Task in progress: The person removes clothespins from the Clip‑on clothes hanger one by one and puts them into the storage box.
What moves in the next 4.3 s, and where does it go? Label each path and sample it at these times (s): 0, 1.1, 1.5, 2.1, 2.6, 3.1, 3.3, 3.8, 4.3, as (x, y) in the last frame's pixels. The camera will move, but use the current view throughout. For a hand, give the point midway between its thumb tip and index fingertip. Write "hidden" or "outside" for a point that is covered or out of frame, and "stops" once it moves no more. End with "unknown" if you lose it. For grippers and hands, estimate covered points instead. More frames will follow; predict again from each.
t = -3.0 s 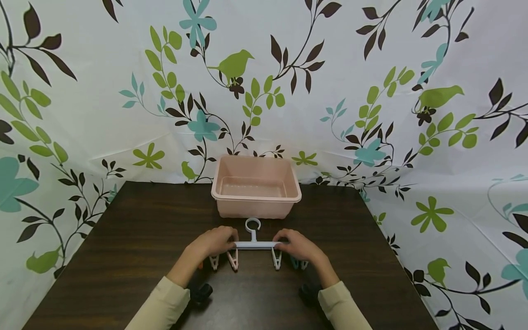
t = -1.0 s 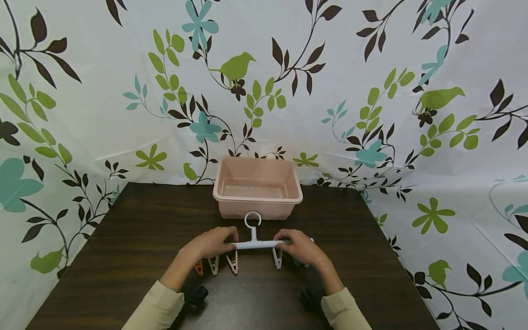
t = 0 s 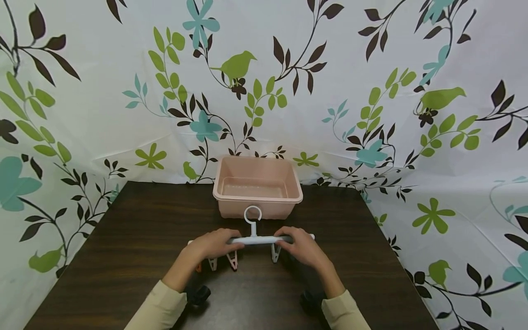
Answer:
light blue clip-on hanger: (254, 239) (254, 233) (254, 227) (251, 223) (248, 219) (245, 220) stops
white clothespin: (276, 253) (273, 243) (273, 237) (272, 230) (271, 225) (267, 225) stops
left hand: (239, 250) (238, 239) (242, 233) (238, 229) (236, 226) (232, 226) (232, 225) stops
right hand: (272, 244) (273, 238) (273, 232) (287, 212) (312, 202) (306, 208) (304, 209) (299, 218) (302, 221)

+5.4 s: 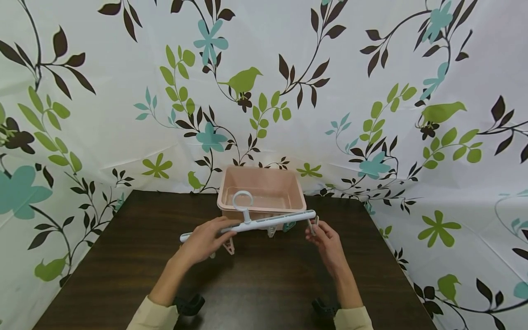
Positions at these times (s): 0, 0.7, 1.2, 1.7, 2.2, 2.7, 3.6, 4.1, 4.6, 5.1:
light blue clip-on hanger: (248, 225) (249, 226) (251, 226) (250, 227) (250, 225) (249, 225) (246, 222) (245, 220) (244, 217) (242, 213)
white clothespin: (313, 226) (316, 228) (319, 231) (319, 231) (319, 229) (320, 226) (316, 218) (304, 212) (289, 197) (281, 196)
teal clothespin: (289, 226) (290, 229) (291, 231) (291, 232) (290, 233) (289, 230) (288, 224) (287, 223) (287, 218) (285, 216)
white clothespin: (271, 232) (273, 232) (274, 234) (273, 234) (272, 232) (270, 229) (268, 225) (269, 223) (269, 219) (267, 217)
left hand: (235, 232) (237, 232) (238, 231) (237, 231) (236, 231) (236, 232) (232, 229) (232, 226) (232, 224) (229, 221)
right hand: (310, 227) (316, 229) (320, 232) (319, 231) (319, 228) (320, 226) (318, 216) (305, 205) (292, 201) (281, 197)

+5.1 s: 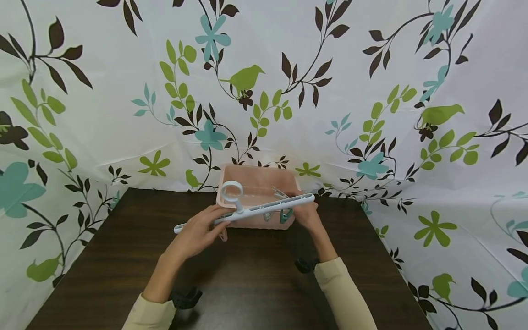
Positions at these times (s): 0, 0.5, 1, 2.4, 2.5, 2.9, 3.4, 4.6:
light blue clip-on hanger: (243, 213) (241, 212) (240, 212) (234, 207) stops
teal clothespin: (285, 215) (284, 215) (284, 214) (281, 206) (281, 206) (281, 206) (281, 204) (286, 205)
white clothespin: (267, 216) (266, 215) (266, 214) (262, 208) stops
left hand: (229, 221) (228, 221) (227, 220) (220, 216) (220, 216) (221, 216) (220, 215) (217, 215)
right hand: (281, 197) (278, 193) (286, 189) (276, 211) (276, 211) (277, 211) (278, 207) (288, 208)

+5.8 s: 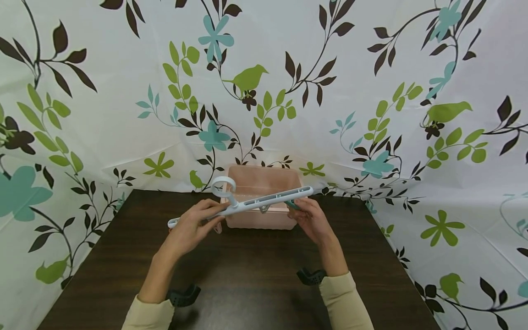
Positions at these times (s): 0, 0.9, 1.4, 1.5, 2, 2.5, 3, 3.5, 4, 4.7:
right hand: (291, 205) (293, 207) (294, 205) (296, 205) (295, 201) (287, 199) (290, 203) (296, 212) (303, 215) (284, 197)

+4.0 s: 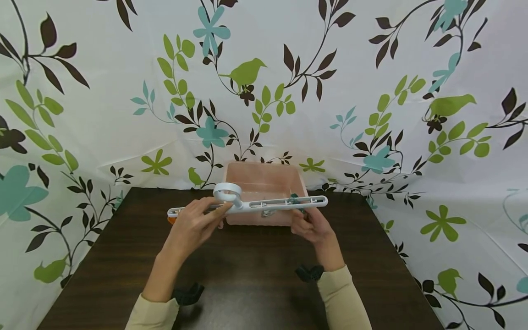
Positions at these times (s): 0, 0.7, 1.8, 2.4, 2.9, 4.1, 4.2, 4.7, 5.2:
light blue clip-on hanger: (243, 206) (233, 198) (230, 198) stops
teal clothespin: (296, 202) (289, 196) (267, 179) hidden hidden hidden hidden hidden hidden
white clothespin: (267, 213) (259, 206) (256, 206) (257, 205) (256, 204) (256, 204) (256, 205) (256, 203) (259, 201)
left hand: (225, 214) (217, 206) (215, 206) stops
right hand: (302, 213) (284, 195) (273, 193) (267, 181) (270, 182) (249, 209) (249, 211) (250, 210) (254, 209)

